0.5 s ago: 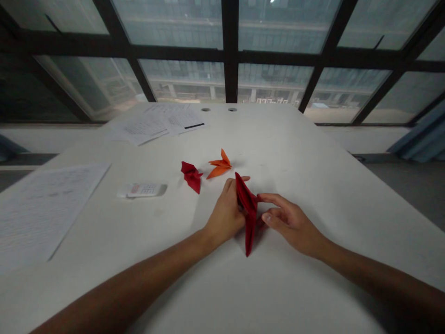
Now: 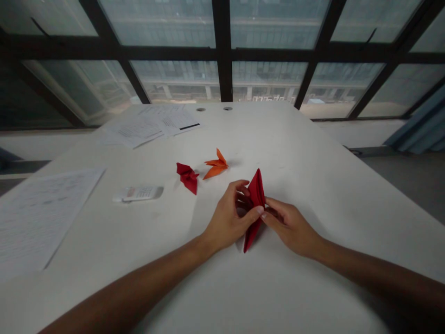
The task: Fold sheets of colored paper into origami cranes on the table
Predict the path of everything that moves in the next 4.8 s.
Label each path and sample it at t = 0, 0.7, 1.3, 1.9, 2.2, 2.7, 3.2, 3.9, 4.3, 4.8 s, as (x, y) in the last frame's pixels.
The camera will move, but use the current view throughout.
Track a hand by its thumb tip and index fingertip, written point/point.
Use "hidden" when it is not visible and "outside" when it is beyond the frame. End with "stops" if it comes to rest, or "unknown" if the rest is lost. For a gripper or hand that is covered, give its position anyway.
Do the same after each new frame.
left hand: (261, 208)/(250, 186) (258, 207)/(255, 190) (256, 206)/(258, 190) (261, 216)/(257, 190) (263, 218)/(256, 190) (241, 212)/(244, 185) (233, 205)/(249, 196) (239, 204)/(237, 202) (238, 210)/(254, 196) (242, 209)/(251, 192)
right hand: (261, 213)/(249, 203) (262, 212)/(251, 200) (259, 216)/(250, 202) (259, 217)/(251, 201) (259, 216)/(254, 205) (268, 206)/(264, 198) (276, 198)/(268, 200) (271, 204)/(263, 204) (261, 218)/(248, 212) (261, 218)/(248, 213)

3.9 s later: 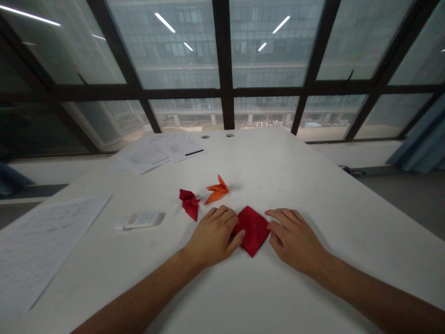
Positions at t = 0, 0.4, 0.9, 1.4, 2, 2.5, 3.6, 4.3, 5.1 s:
left hand: (241, 232)/(238, 229) (239, 238)/(256, 222) (244, 237)/(253, 218) (242, 238)/(252, 217) (238, 240)/(251, 219) (237, 241)/(251, 220) (246, 239)/(255, 224) (234, 221)/(244, 227) (242, 232)/(247, 219)
right hand: (274, 231)/(266, 231) (264, 248)/(250, 240) (264, 248)/(250, 242) (263, 249)/(251, 243) (271, 221)/(267, 225) (270, 223)/(265, 226) (262, 240)/(259, 236) (262, 243)/(255, 238) (259, 266)/(245, 253)

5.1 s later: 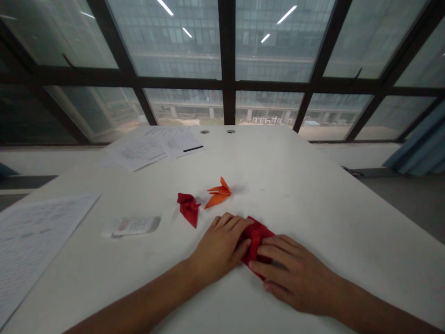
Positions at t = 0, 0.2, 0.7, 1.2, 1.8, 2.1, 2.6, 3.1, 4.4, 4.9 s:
red origami paper sheet: (255, 244) (255, 246) (254, 244) (254, 245) (252, 246) (252, 248) (251, 252) (252, 255) (257, 270) (256, 268)
left hand: (247, 241)/(253, 227) (246, 239)/(252, 224) (238, 249)/(245, 247) (247, 241)/(253, 226) (244, 243)/(251, 221) (245, 245)/(251, 219) (245, 238)/(247, 226) (247, 241)/(251, 220) (257, 261)/(260, 256) (254, 256)/(259, 242)
right hand: (267, 284)/(251, 268) (268, 279)/(255, 267) (267, 279)/(256, 264) (267, 280)/(255, 266) (266, 295)/(253, 271) (266, 293)/(255, 275) (268, 293)/(256, 280) (269, 296)/(257, 288) (272, 292)/(259, 278) (268, 274)/(258, 264)

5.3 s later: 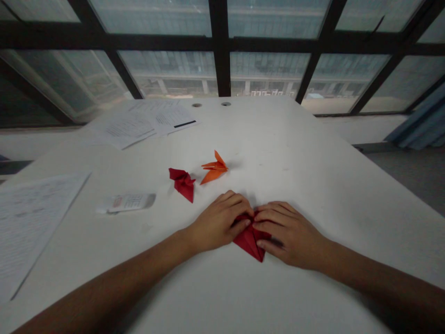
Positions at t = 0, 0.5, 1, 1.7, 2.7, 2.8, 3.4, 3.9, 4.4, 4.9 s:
red origami paper sheet: (252, 236) (252, 236) (253, 236) (256, 249) (260, 214) (259, 214) (259, 207) (251, 221) (253, 214) (258, 206)
left hand: (249, 222)/(254, 220) (254, 232)/(254, 220) (245, 220)/(256, 218) (255, 232)/(256, 224) (247, 207)/(245, 197) (247, 209)/(247, 198) (254, 222)/(249, 193) (247, 206)/(248, 195) (244, 204)/(253, 196) (255, 229)/(255, 200)
right hand: (259, 243)/(255, 231) (258, 249)/(254, 233) (257, 254)/(253, 234) (263, 230)/(268, 230) (262, 227)/(260, 218) (263, 224)/(260, 220) (268, 215)/(268, 193) (263, 232)/(264, 206) (272, 213)/(270, 218) (273, 202)/(274, 207)

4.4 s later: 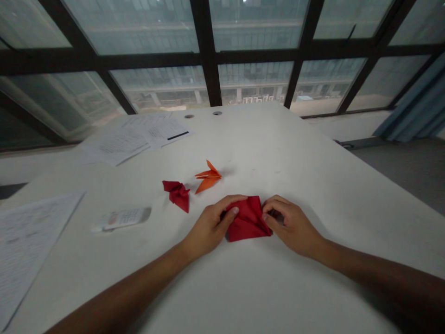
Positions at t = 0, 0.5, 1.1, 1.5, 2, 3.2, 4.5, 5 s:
red origami paper sheet: (248, 219) (252, 211) (252, 214) (254, 213) (249, 213) (249, 230) (245, 236) (250, 232)
left hand: (238, 210)/(247, 202) (250, 233)/(248, 206) (240, 225)/(244, 218) (244, 226)/(236, 228) (232, 204)/(235, 213) (243, 209)/(236, 208) (231, 202)/(231, 200) (241, 219)/(239, 207)
right hand: (266, 216)/(265, 221) (266, 206)/(268, 211) (264, 207)/(270, 216) (266, 202)/(272, 213) (265, 206)/(270, 214) (264, 225)/(269, 227) (261, 250)/(255, 246) (267, 242)/(249, 234)

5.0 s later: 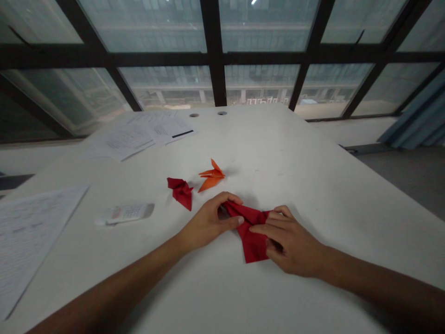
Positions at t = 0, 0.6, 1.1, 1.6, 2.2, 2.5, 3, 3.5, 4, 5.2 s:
red origami paper sheet: (252, 232) (250, 230) (249, 220) (254, 205) (256, 203) (251, 214) (256, 228) (259, 235) (254, 232) (249, 232)
left hand: (244, 219)/(242, 207) (238, 206)/(233, 200) (231, 197)/(224, 193) (225, 195)/(219, 188) (223, 195)/(220, 192) (224, 201)/(228, 195) (244, 230)/(252, 221) (243, 234)/(254, 215) (240, 230)/(255, 211) (239, 243)/(257, 217)
right hand: (269, 243)/(251, 234) (264, 242)/(256, 242) (265, 234)/(269, 243) (270, 207)/(271, 190) (269, 209)/(267, 207) (269, 225)/(262, 226) (271, 215)/(266, 199) (265, 220)/(272, 220) (263, 223)/(256, 200) (258, 262)/(263, 251)

